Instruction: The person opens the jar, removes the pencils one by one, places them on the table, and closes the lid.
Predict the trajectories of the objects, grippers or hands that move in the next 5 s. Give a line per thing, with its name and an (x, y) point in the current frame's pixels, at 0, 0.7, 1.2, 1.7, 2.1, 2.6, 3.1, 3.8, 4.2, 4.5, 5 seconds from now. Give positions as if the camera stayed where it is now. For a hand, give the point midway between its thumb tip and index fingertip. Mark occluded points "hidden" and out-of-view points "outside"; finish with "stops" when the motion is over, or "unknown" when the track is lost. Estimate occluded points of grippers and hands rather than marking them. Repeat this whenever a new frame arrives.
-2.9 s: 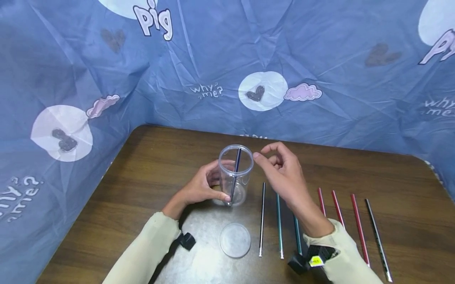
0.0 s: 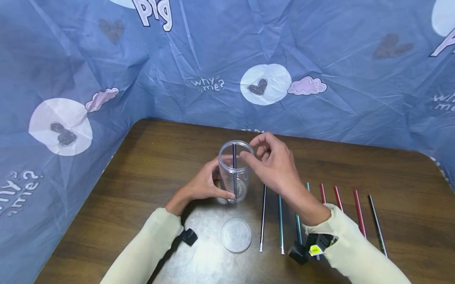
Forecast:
dark blue pencil: (235, 171) (236, 171) (235, 171) (234, 171) (233, 170) (228, 167) (228, 167) (227, 167) (228, 165) (229, 162) (233, 161)
right hand: (243, 149) (234, 148) (231, 147) (230, 147) (231, 146) (228, 143) (228, 146) (226, 147) (228, 144) (232, 140) (235, 138)

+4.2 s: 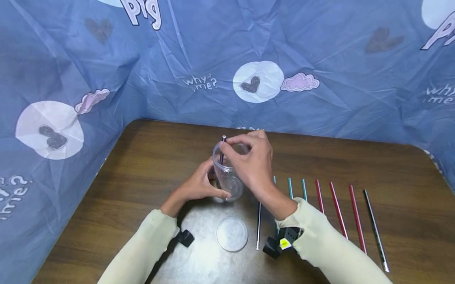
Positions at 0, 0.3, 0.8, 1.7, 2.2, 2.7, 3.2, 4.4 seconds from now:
dark blue pencil: (222, 164) (223, 162) (226, 160) (233, 158) (237, 158) (247, 150) (255, 141) (293, 146)
right hand: (221, 143) (225, 139) (227, 137) (236, 135) (238, 133) (255, 124) (271, 109) (307, 113)

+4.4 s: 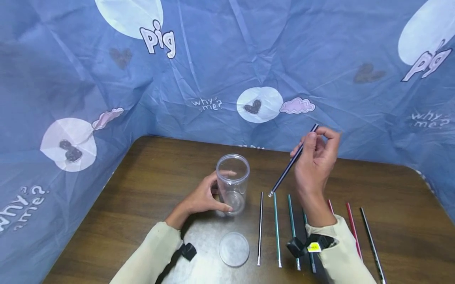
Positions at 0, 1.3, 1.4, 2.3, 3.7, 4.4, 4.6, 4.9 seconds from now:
dark blue pencil: (293, 161) (342, 195) (349, 196) (412, 223) (396, 250) stops
clear plastic jar: (232, 185) (224, 177) stops
left hand: (231, 189) (223, 182) stops
right hand: (305, 131) (346, 162) (352, 164) (417, 190) (376, 211) stops

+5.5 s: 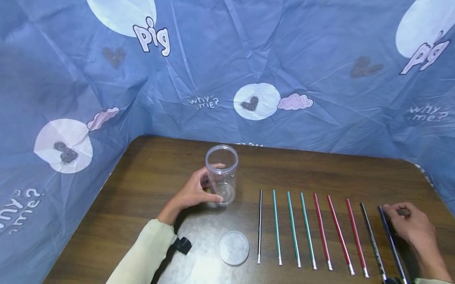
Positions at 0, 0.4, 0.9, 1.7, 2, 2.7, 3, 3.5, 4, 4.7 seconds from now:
round translucent lid: (233, 248) (233, 248) (233, 248) (233, 248) (233, 248) (233, 247) (233, 247) (231, 244) (234, 231) (247, 204)
right hand: (381, 203) (383, 193) (348, 182) (288, 187) (259, 206) (230, 242) (231, 241) (230, 238) (233, 227) (247, 201)

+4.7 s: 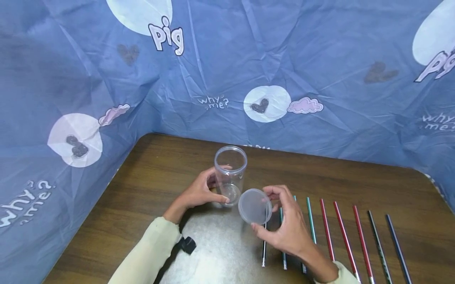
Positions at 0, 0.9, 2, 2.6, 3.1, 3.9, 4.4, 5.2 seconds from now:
round translucent lid: (255, 207) (249, 170) (231, 158) stops
right hand: (254, 203) (253, 169) (235, 155) (235, 156) (242, 151) (236, 155) (235, 158) (238, 154)

